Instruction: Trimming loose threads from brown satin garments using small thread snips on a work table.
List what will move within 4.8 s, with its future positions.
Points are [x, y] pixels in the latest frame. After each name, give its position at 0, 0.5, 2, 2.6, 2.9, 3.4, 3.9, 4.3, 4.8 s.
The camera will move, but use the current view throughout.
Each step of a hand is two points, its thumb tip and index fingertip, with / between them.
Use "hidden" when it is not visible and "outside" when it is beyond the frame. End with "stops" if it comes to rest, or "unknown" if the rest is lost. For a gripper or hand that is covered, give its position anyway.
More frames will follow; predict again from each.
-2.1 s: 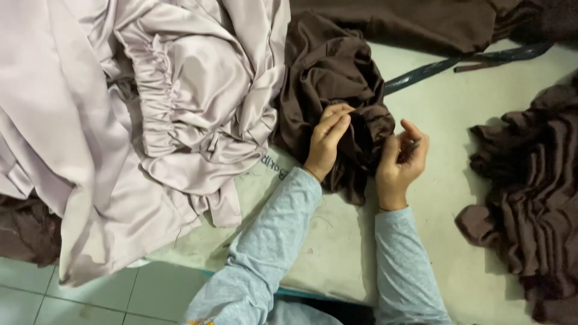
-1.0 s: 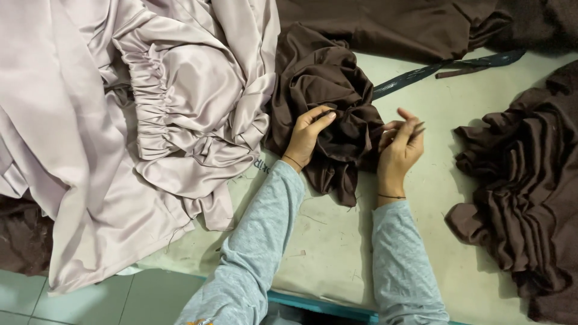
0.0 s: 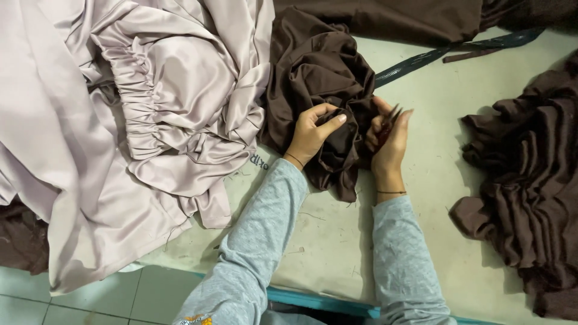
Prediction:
red-handled thread snips: [388, 125] [370, 138] [369, 139] [365, 141] [364, 141] [364, 143] [364, 142] [370, 135] [383, 127]
left hand: [347, 117]/[346, 114] [340, 111]/[341, 106] [350, 121]/[351, 115] [349, 126]/[352, 124] [348, 128]/[353, 128] [349, 134]/[354, 134] [348, 133]/[350, 135] [353, 132]/[356, 127] [354, 131]/[356, 125]
right hand: [412, 111]/[375, 99] [355, 127]/[353, 124] [358, 123]/[355, 124] [363, 132]/[357, 134] [362, 135]/[355, 136] [359, 135]/[356, 139] [362, 135]/[356, 137] [369, 126]/[361, 122] [367, 121]/[365, 123]

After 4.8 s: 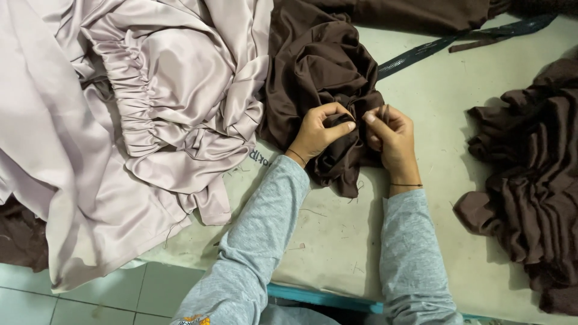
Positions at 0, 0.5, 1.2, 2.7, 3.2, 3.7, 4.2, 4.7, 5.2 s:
red-handled thread snips: [384, 120] [376, 125] [377, 129] [380, 126] [426, 127] [395, 120] [383, 139] [400, 125] [394, 124]
left hand: [355, 125]/[356, 119] [349, 110]/[353, 107] [353, 113]/[356, 114] [349, 111]/[351, 92] [314, 86]/[312, 66] [332, 94]/[335, 78] [327, 92]/[331, 89] [327, 107]/[333, 111] [342, 123]/[355, 110]
right hand: [368, 115]/[366, 117] [381, 107]/[364, 108] [361, 116]/[357, 118] [368, 111]/[373, 119] [452, 105]/[422, 120] [376, 116]/[377, 108] [386, 114]/[382, 116] [389, 118]/[386, 98] [364, 116]/[366, 113]

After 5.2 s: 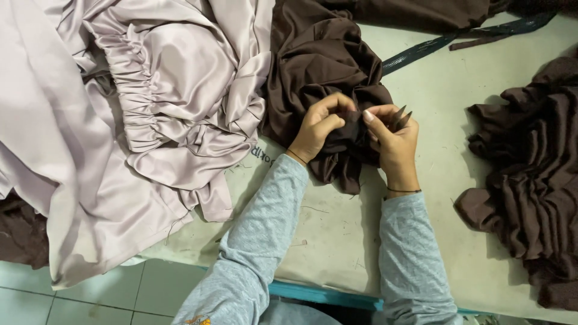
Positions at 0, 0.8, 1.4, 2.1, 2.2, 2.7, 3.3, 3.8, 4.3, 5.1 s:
red-handled thread snips: [396, 122] [380, 122] [372, 120] [375, 122] [374, 122] [378, 125] [377, 124] [380, 127] [381, 125] [382, 120]
left hand: [344, 120]/[357, 108] [350, 108]/[350, 99] [349, 110]/[357, 100] [348, 110]/[359, 102] [348, 111]/[359, 103] [346, 111]/[358, 102] [343, 111]/[357, 102] [341, 111]/[357, 102] [348, 113]/[361, 100] [327, 90]/[329, 82]
right hand: [366, 113]/[368, 111] [375, 110]/[368, 94] [359, 110]/[368, 101] [362, 110]/[368, 103] [359, 111]/[367, 103] [364, 110]/[368, 105] [360, 111]/[367, 104] [361, 111]/[365, 108] stops

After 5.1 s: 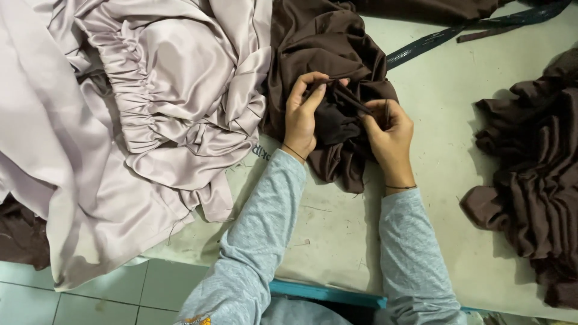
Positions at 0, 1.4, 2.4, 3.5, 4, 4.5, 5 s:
brown satin garment: [332, 87] [332, 84] [333, 87] [355, 92] [350, 90] [350, 82] [350, 78]
red-handled thread snips: [386, 116] [396, 115] [417, 117] [474, 123] [439, 115] [403, 106] [389, 114]
left hand: [328, 86]/[331, 77] [344, 127]/[354, 81] [359, 118]/[355, 72] [348, 123]/[360, 111] [332, 98]/[341, 89] [384, 148]/[385, 98] [359, 100]/[349, 125]
right hand: [362, 114]/[366, 104] [373, 120]/[379, 104] [390, 111]/[401, 99] [491, 107]/[503, 111] [340, 155]/[354, 139] [392, 106]/[392, 116] [360, 116]/[369, 105]

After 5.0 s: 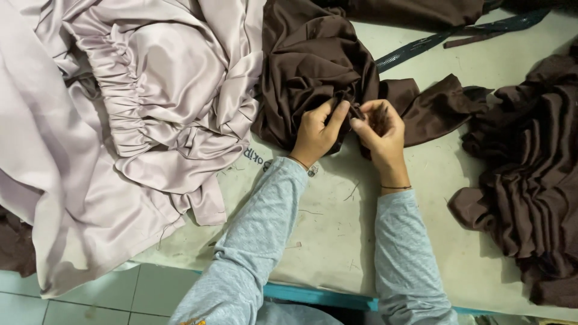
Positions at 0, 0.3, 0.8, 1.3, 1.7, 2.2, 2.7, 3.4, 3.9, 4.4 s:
red-handled thread snips: [380, 117] [379, 118] [373, 119] [378, 119] [382, 124] [393, 119] [387, 119] [385, 121] [386, 120] [394, 121]
left hand: [350, 103]/[341, 127] [339, 97]/[348, 102] [334, 94]/[338, 109] [331, 90]/[339, 102] [325, 86]/[335, 101] [374, 141]/[357, 96] [345, 106]/[347, 101] [336, 98]/[344, 100] [350, 109]/[352, 112] [347, 102]/[348, 117]
right hand: [352, 119]/[361, 108] [367, 108]/[361, 110] [346, 117]/[355, 103] [351, 116]/[365, 101] [372, 112]/[371, 109] [386, 109]/[387, 106] [373, 108]/[375, 111] [377, 105]/[371, 110] [384, 100]/[374, 106] [407, 95]/[386, 87]

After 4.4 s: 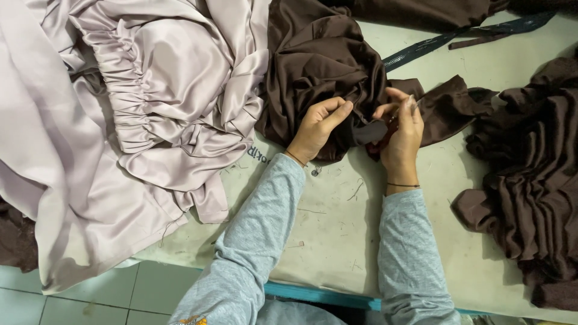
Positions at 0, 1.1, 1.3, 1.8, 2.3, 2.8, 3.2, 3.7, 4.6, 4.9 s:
red-handled thread snips: [397, 123] [403, 134] [410, 131] [401, 123] [393, 117] [398, 121] [403, 120] [387, 124] [451, 132] [439, 132]
left hand: [351, 103]/[352, 118] [368, 123]/[365, 110] [349, 99]/[355, 95] [363, 119]/[363, 109] [352, 115]/[341, 110] [354, 115]/[341, 111] [352, 113]/[337, 113] [358, 116]/[343, 113] [316, 106]/[328, 99] [304, 80]/[305, 72]
right hand: [411, 97]/[390, 88] [429, 106]/[410, 106] [436, 101]/[418, 111] [399, 109]/[390, 115] [373, 106]/[372, 106] [384, 104]/[385, 95] [396, 106]/[393, 98] [361, 118]/[366, 109] [480, 104]/[458, 139] [456, 102]/[450, 123]

